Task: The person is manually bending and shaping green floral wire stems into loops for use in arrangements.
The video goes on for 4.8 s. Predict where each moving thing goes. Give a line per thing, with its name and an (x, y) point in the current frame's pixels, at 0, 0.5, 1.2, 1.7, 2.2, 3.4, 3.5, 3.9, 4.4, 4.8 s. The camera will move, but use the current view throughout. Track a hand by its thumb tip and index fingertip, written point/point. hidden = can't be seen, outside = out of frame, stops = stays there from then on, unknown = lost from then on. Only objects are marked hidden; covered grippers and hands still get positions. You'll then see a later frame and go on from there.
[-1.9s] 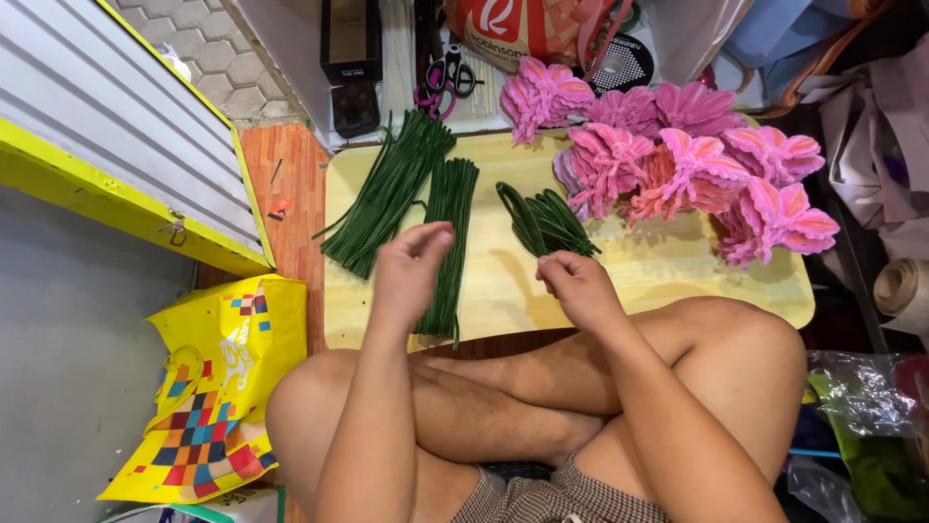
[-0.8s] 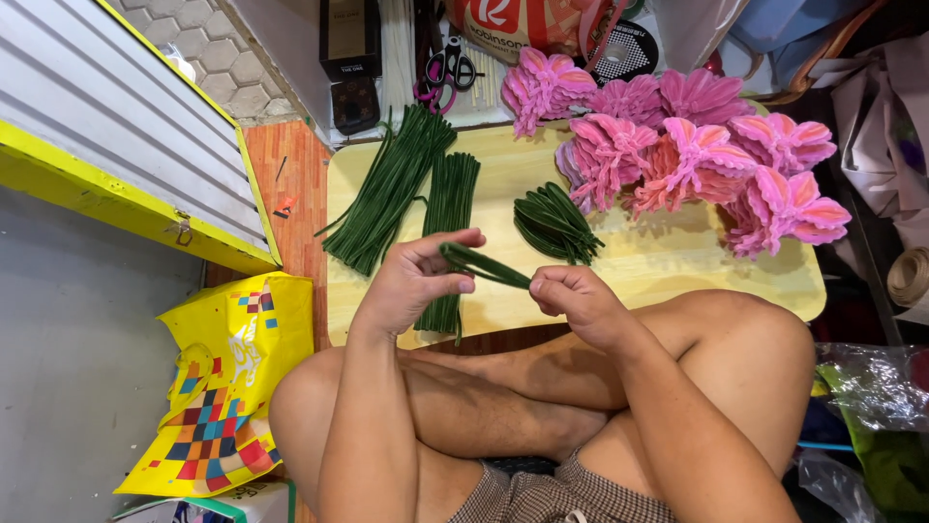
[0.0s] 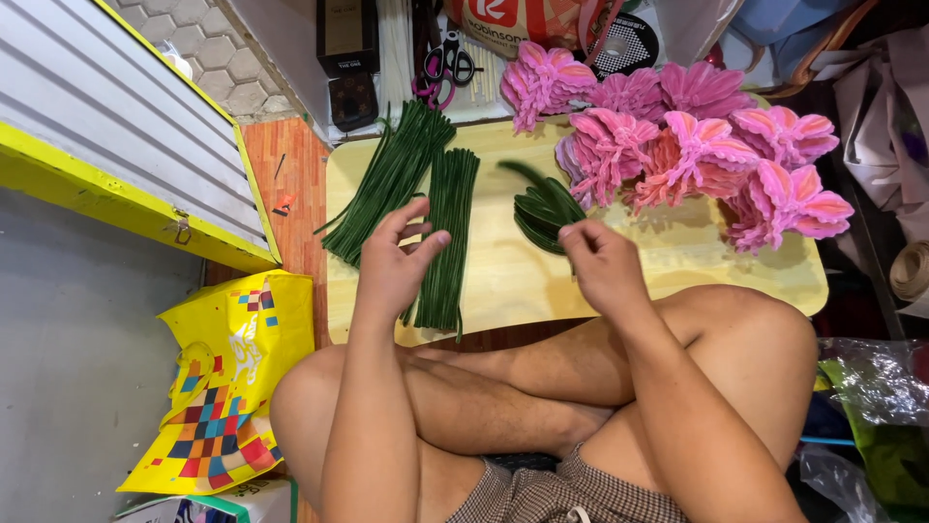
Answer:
green pipe-cleaner stem: hidden hidden hidden (501, 184) (553, 218) (505, 253) (499, 247) (500, 251) (493, 242) (493, 244)
green pipe-cleaner stem: hidden hidden hidden (497, 194) (467, 203) (457, 264) (476, 270) (480, 274) stops
left hand: (449, 238)/(425, 203) (450, 261)/(438, 264) (447, 250)/(435, 243) (483, 252)/(475, 229) (455, 245)/(451, 237) (473, 221)/(480, 214) (495, 235)/(507, 227) (494, 236)/(514, 233) (477, 227)/(494, 228) (476, 227)/(495, 227)
right hand: (563, 233)/(558, 240) (534, 268)/(549, 256) (509, 286)/(514, 277) (508, 250)/(504, 242) (537, 232)/(530, 239) (512, 278)/(502, 286) (507, 276)/(500, 287) (511, 280)/(506, 295) (525, 258)/(520, 261) (522, 261)/(501, 272)

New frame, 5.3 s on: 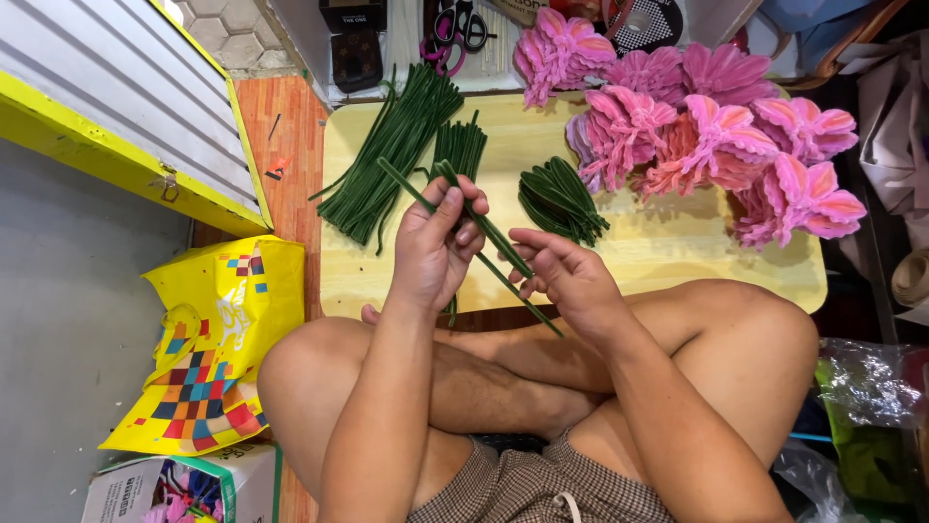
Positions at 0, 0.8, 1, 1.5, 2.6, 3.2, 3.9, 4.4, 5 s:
green pipe-cleaner stem: (486, 225) (486, 219) (486, 218) (456, 201) (541, 237) (534, 254) (466, 203) (467, 214) (490, 236)
green pipe-cleaner stem: (470, 247) (462, 241) (459, 240) (440, 228) (609, 246) (535, 257) (542, 311) (531, 314) (537, 286)
left hand: (458, 189)/(472, 190) (454, 188)/(468, 188) (450, 185)/(465, 185) (413, 176)/(426, 169) (547, 268)/(544, 229) (531, 262)/(534, 246) (468, 211)/(463, 202) (482, 216)/(481, 205) (508, 237)/(515, 229)
right hand: (538, 252)/(516, 235) (526, 252)/(515, 235) (526, 250)/(516, 224) (504, 274)/(500, 234) (569, 223)/(567, 232) (506, 270)/(509, 278) (520, 271)/(510, 316) (506, 279)/(500, 324) (516, 271)/(522, 271)

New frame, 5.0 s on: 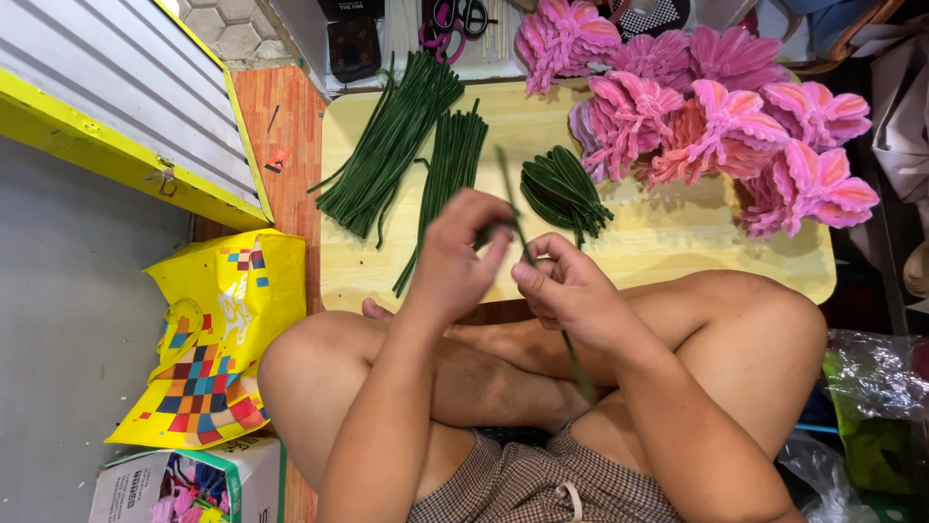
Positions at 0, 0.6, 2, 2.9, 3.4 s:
green pipe-cleaner stem: (491, 230) (570, 216) (657, 234) (690, 273) (665, 291)
left hand: (510, 231)/(516, 222) (469, 200)/(471, 204) (592, 275)/(600, 267) (622, 306)/(622, 293) (620, 339)/(621, 320)
right hand: (518, 265)/(524, 265) (689, 179)/(672, 169) (747, 183)/(731, 158) (866, 181)/(838, 164) (771, 172)/(754, 173)

